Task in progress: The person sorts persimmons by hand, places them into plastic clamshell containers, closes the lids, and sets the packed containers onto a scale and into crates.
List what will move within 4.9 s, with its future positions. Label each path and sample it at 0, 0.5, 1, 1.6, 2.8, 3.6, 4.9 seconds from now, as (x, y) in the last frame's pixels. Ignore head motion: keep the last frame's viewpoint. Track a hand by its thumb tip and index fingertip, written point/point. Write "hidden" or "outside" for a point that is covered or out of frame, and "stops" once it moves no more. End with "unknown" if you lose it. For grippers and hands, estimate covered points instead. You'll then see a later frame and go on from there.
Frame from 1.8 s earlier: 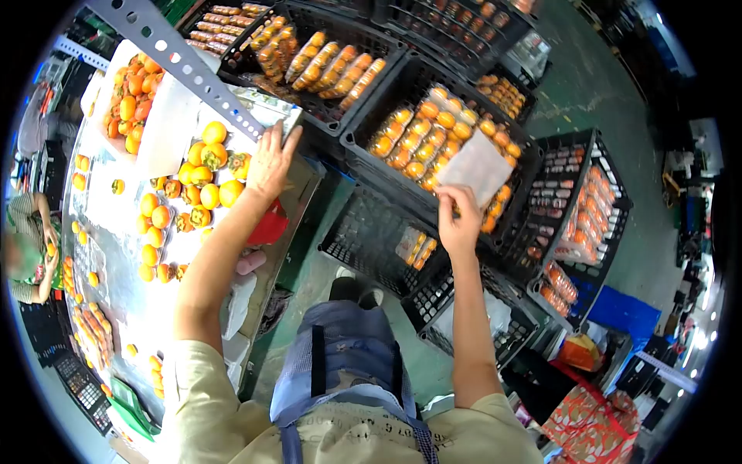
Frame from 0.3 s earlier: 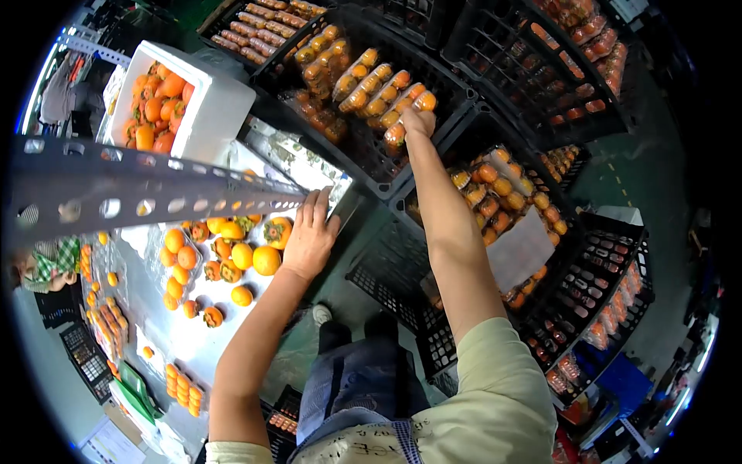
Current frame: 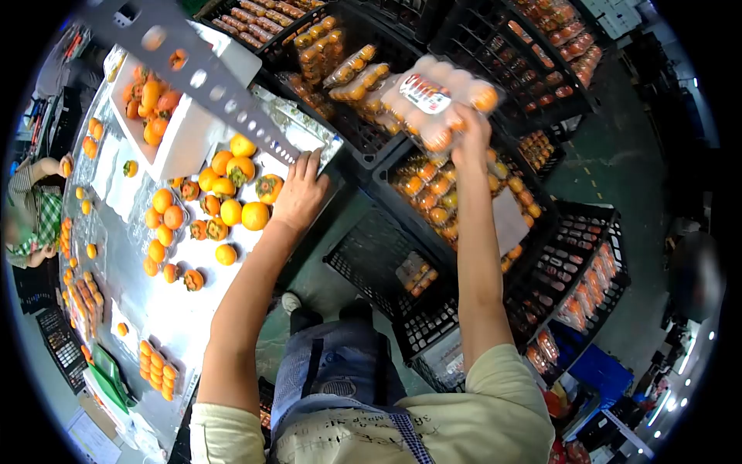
clear plastic clamshell tray of persimmons: (436, 104) (328, 372) (163, 385) (147, 375) (174, 335) (170, 326) (170, 326)
clear plastic lid with label and white liner: (431, 93) hidden hidden hidden (172, 326) (167, 322) (167, 322)
left hand: (316, 191)/(320, 179) (239, 321)/(318, 325) (166, 383)/(165, 362) (149, 390)/(137, 374) (174, 369)/(153, 361) (179, 373)/(175, 362) (175, 366)/(170, 356)
right hand: (456, 105)/(459, 95) (356, 403)/(355, 403) (197, 422)/(178, 412) (156, 341)/(143, 329) (168, 319)/(165, 296) (174, 375)/(168, 369) (166, 368)/(168, 364)

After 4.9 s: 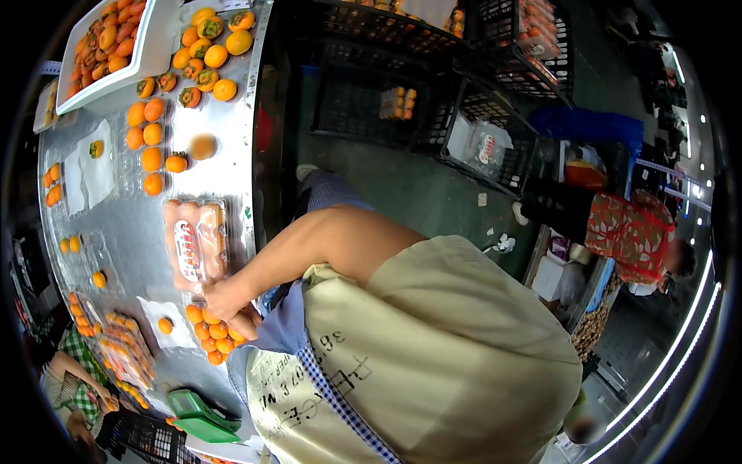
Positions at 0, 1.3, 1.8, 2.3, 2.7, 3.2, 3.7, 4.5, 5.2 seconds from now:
clear plastic clamshell tray of persimmons: (197, 246) (197, 246) (192, 255) (190, 250) (187, 258) stops
clear plastic lid with label and white liner: (192, 245) (192, 245) (186, 255) (184, 250) (161, 277) (125, 266) (143, 258) stops
reddish-orange persimmon with green calyx: (153, 183) (153, 183) (153, 183) (153, 183) (153, 183) (153, 183) (153, 183) (149, 189) (135, 244)
left hand: (228, 293)/(217, 289) (228, 268)/(234, 258) (224, 261)/(227, 259) (234, 250)/(234, 249) (219, 260)/(223, 258) (219, 253)/(229, 244) (154, 274)/(144, 280) (158, 266)/(148, 269) (182, 347)/(177, 349)
right hand: (226, 322)/(225, 316) (224, 248)/(193, 256) (210, 268)/(191, 274) (209, 273)/(193, 277) (160, 265)/(154, 274) (99, 259)/(99, 259) (111, 260)/(100, 264) (150, 195)/(133, 195) (135, 253)/(120, 251)

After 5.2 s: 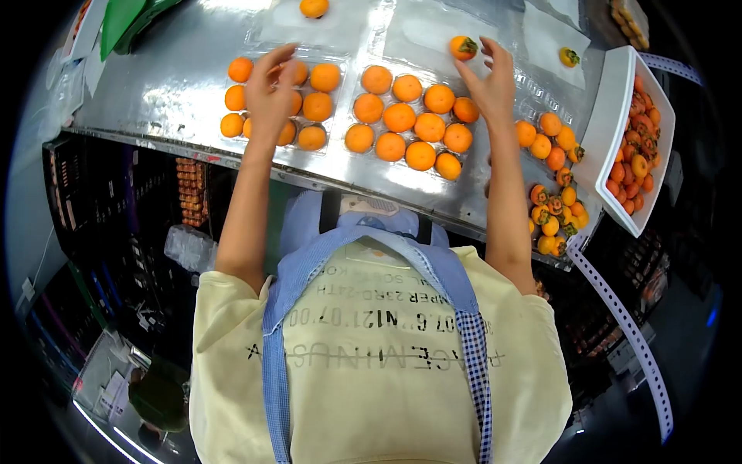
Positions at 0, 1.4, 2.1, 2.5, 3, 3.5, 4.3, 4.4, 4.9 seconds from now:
orange persimmon: (312, 137) (333, 151) (391, 180) stops
orange persimmon: (232, 125) (233, 125) (233, 126) (209, 125) (237, 151) (263, 153) (256, 143) stops
orange persimmon: (421, 155) (421, 155) (420, 155) (430, 167) (317, 145) (317, 142) (282, 135) (282, 135) (283, 145)
left hand: (297, 63)/(293, 47) (233, 136)/(226, 114) (237, 137)/(226, 114) (200, 119)/(214, 115) (243, 125)/(252, 138) (275, 154)/(296, 132) (271, 153)/(285, 123) (271, 152)/(286, 125) (276, 162)/(288, 133)
right hand: (461, 62)/(479, 43) (320, 158)/(345, 144) (407, 167)/(433, 150) (443, 178)/(432, 155) (345, 139)/(313, 126) (340, 136)/(313, 130) (293, 137)/(289, 151) (295, 136)/(293, 143) (292, 136)/(298, 136)

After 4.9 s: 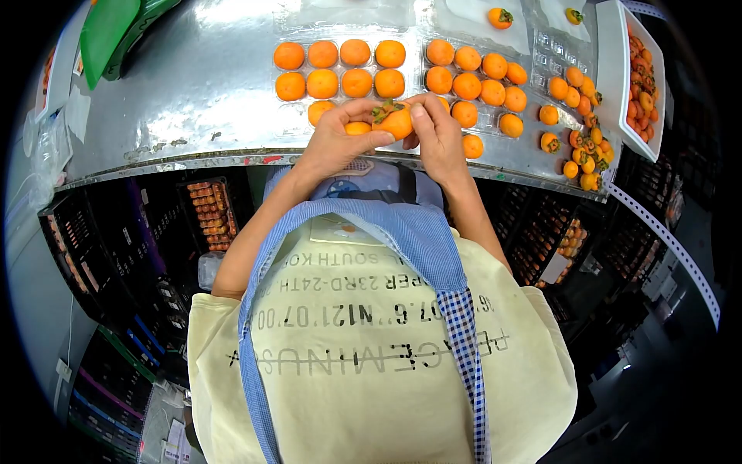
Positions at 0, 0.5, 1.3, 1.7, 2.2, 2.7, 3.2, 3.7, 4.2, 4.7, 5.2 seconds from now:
orange persimmon: (357, 129) (355, 127) (283, 109) (295, 104) (384, 128) (501, 151) (495, 151) stops
orange persimmon: (393, 121) (396, 125) (389, 118) (387, 115) (390, 115) (392, 114) (391, 114) (389, 114) (352, 115) stops
orange persimmon: (356, 114) (356, 114) (356, 114) (356, 114) (356, 114) (356, 114) (361, 115) (337, 110) (307, 116) (316, 116) (330, 122)
left hand: (390, 139)/(387, 109) (383, 144)/(384, 89) (267, 103)/(282, 79) (276, 100)/(294, 81) (392, 134)/(384, 108) (351, 130)/(352, 104) (368, 133)/(361, 101) (342, 120)/(325, 94) (277, 105)/(315, 103) (286, 108)/(324, 103) (348, 139)/(324, 97)
right hand: (410, 109)/(404, 111) (418, 119)/(392, 112) (390, 136)/(400, 104) (388, 130)/(398, 101) (375, 153)/(387, 110) (490, 149)/(512, 147) (395, 127)/(408, 102) (386, 128)/(399, 98) (358, 131)/(356, 103) (366, 112)/(371, 93) (348, 146)/(338, 106)

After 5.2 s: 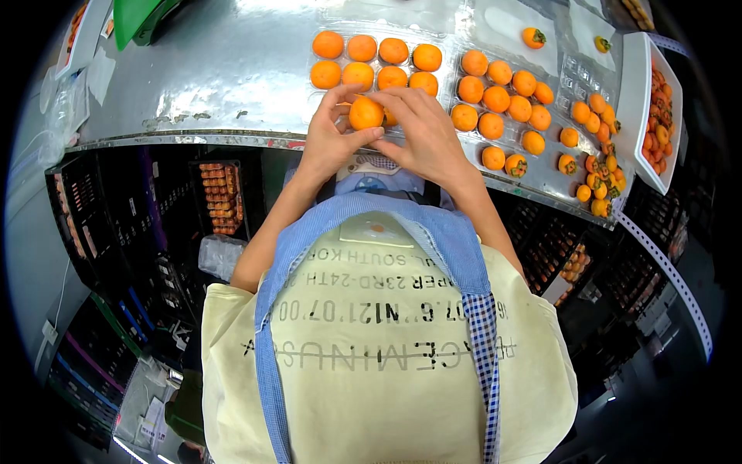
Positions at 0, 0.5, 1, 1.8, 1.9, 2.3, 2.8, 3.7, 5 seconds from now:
orange persimmon: (365, 114) (388, 120) (420, 118) (418, 115) (417, 116) hidden hidden hidden hidden
orange persimmon: (356, 106) (356, 106) (356, 106) (355, 107) (355, 107) (356, 108) (359, 107) (375, 112) (374, 114)
left hand: (382, 132)/(363, 88) (396, 137)/(383, 95) (304, 95)/(294, 79) (354, 113)/(352, 94) (354, 117)/(351, 94) (356, 121)/(351, 99) (357, 118)/(362, 92) (373, 122)/(368, 96) (371, 122)/(370, 96)
right hand: (382, 139)/(379, 97) (393, 141)/(395, 104) (422, 135)/(427, 105) (420, 125)/(424, 105) (421, 125)/(424, 107) (393, 119)/(392, 109) (394, 115)/(391, 104) (380, 115)/(382, 95) (383, 120)/(381, 100)

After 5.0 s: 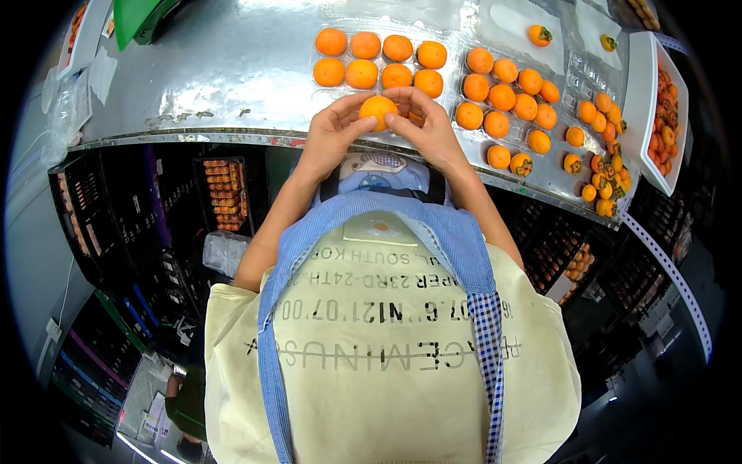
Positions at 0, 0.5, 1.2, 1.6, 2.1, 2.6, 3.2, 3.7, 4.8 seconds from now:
orange persimmon: (378, 113) (374, 109) (557, 164) (544, 169) stops
orange persimmon: (496, 124) (496, 124) (496, 124) (496, 124) (503, 126) (465, 127) (460, 126) (443, 118) (430, 122)
left hand: (375, 121)/(373, 94) (368, 111)/(367, 95) (375, 110)/(377, 102) (374, 112)/(378, 103) (372, 109)/(374, 101) (459, 157)/(469, 103) (453, 160)/(451, 96) (451, 145)/(449, 96) (429, 114)/(435, 99)
right hand: (387, 118)/(384, 99) (374, 133)/(383, 90) (547, 163)/(567, 161) (542, 154)/(561, 149) (498, 132)/(514, 119) (497, 125)/(454, 113) (463, 155)/(470, 103) (459, 139)/(461, 100) (433, 136)/(444, 104)

